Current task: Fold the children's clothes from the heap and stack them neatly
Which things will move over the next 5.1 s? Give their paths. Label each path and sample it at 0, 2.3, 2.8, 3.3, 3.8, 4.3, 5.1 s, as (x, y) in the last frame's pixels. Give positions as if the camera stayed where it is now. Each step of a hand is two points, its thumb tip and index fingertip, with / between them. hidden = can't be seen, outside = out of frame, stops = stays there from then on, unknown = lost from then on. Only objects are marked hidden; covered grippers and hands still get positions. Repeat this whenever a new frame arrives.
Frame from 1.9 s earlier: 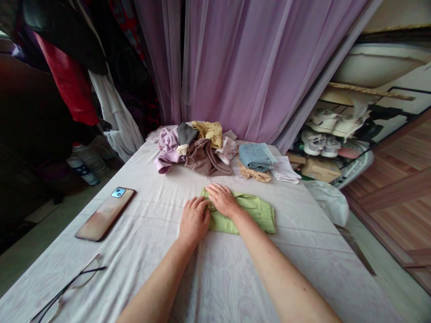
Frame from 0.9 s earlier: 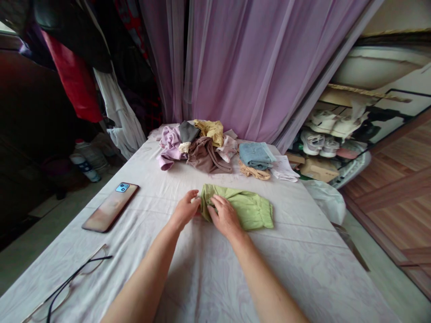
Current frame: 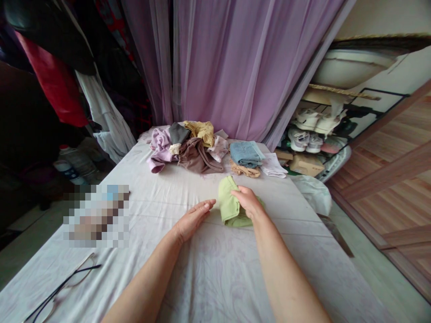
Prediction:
light green garment: (233, 203) (257, 148) (249, 146) stops
left hand: (211, 205)/(218, 202) (206, 192)/(207, 184) (206, 191)/(207, 185) (206, 191)/(208, 185) (207, 191)/(208, 188) (207, 192)/(209, 188) (205, 193)/(210, 192)
right hand: (230, 193)/(227, 193) (271, 147)/(269, 144) (255, 148)/(256, 143) unknown

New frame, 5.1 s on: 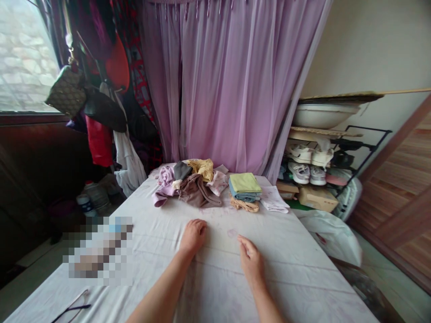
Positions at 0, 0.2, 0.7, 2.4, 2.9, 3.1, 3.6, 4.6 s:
light green garment: (244, 182) (244, 182) (244, 182) (235, 183) stops
folded blue and peach clothes: (244, 198) (244, 198) (244, 198) (233, 202) (235, 201) stops
left hand: (203, 229)/(209, 228) (205, 230)/(209, 227) (207, 245)/(207, 232) (234, 189)/(225, 178) (235, 189)/(229, 176) (245, 190)/(245, 179) (243, 204)/(247, 187) (216, 232)/(217, 221)
right hand: (241, 244)/(236, 240) (242, 251)/(235, 246) (243, 255)/(235, 250) (245, 193)/(244, 192) (269, 202)/(265, 202) (263, 204)/(263, 202) (265, 208)/(263, 206) (263, 224)/(263, 214)

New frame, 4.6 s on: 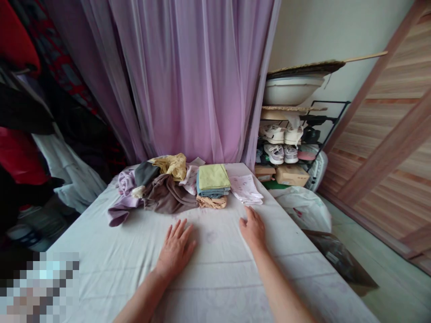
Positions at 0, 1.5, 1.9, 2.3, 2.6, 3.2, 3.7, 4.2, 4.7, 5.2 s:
gray leggings with lace cuffs: (146, 174) (146, 174) (146, 174) (146, 174) (146, 174) (146, 174) (146, 174) (149, 179) (174, 196) (177, 199)
left hand: (193, 241)/(193, 227) (168, 291)/(176, 287) (168, 291)/(177, 284) (171, 286)/(172, 268) (175, 283)/(174, 262) (160, 261)/(165, 246) (144, 202)/(143, 192) (158, 200)/(165, 196) (208, 244)/(223, 251) (153, 197)/(150, 179)
right hand: (244, 218)/(243, 207) (239, 276)/(233, 267) (239, 278)/(232, 272) (240, 280)/(233, 272) (242, 278)/(237, 269) (244, 280)/(241, 272) (240, 280)/(234, 276) (226, 264)/(221, 258) (204, 250)/(221, 223) (211, 269)/(216, 278)

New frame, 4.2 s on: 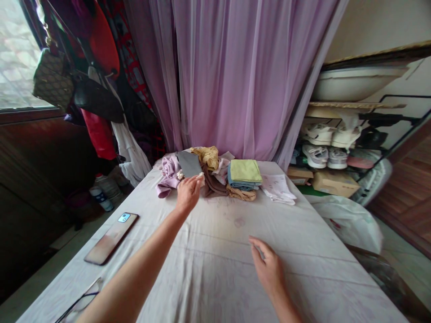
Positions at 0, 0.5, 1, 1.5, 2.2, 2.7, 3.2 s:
gray leggings with lace cuffs: (189, 164) (211, 180) (212, 184) (220, 185) (206, 202) (205, 203) (216, 205)
left hand: (199, 181)/(203, 179) (245, 221)/(256, 230) (196, 178)/(194, 164) (195, 176)/(197, 174) unknown
right hand: (254, 246)/(248, 241) (236, 229)/(251, 211) (240, 245)/(244, 253) (280, 246)/(281, 266) (309, 238)/(304, 235) (269, 224)/(276, 210) (232, 194)/(228, 190)

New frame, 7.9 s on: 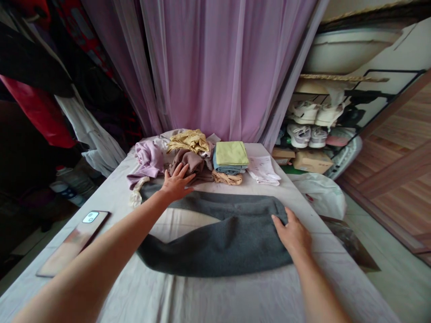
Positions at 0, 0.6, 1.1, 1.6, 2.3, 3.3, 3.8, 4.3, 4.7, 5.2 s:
gray leggings with lace cuffs: hidden (230, 239) (225, 230) (225, 225) (224, 224) (222, 229) (221, 223) (222, 225) (228, 225) (228, 225)
brown garment: (189, 164) (183, 162) (179, 163) stops
left hand: (191, 187)/(194, 174) (172, 172)/(176, 163) (177, 190)/(176, 188) (178, 199)/(184, 188) (191, 237)/(195, 232) (229, 218)/(222, 224) (222, 214)/(223, 217) (219, 213)/(222, 214) (223, 227)/(228, 215) (229, 248)/(229, 228)

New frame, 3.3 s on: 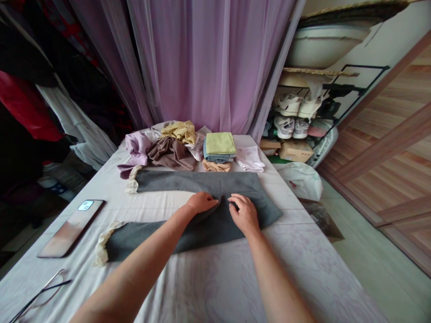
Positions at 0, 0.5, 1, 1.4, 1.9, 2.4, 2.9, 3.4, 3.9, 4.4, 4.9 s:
left hand: (217, 201)/(212, 207) (211, 199)/(212, 201) (209, 198)/(211, 199) (211, 209)/(216, 199) (216, 225)/(217, 210) (186, 221)/(190, 213) (148, 230)/(146, 232) (121, 234)/(123, 230) (138, 185)/(135, 186) (132, 192)/(134, 184) (133, 194)/(133, 173)
right hand: (233, 204)/(227, 202) (220, 231)/(219, 225) (223, 240)/(225, 243) (235, 211)/(232, 206) (240, 209)/(241, 196) (241, 210)/(242, 199) (242, 210)/(243, 199) (242, 210)/(243, 199) (216, 193)/(214, 190) (215, 197)/(210, 192) (215, 200)/(210, 202)

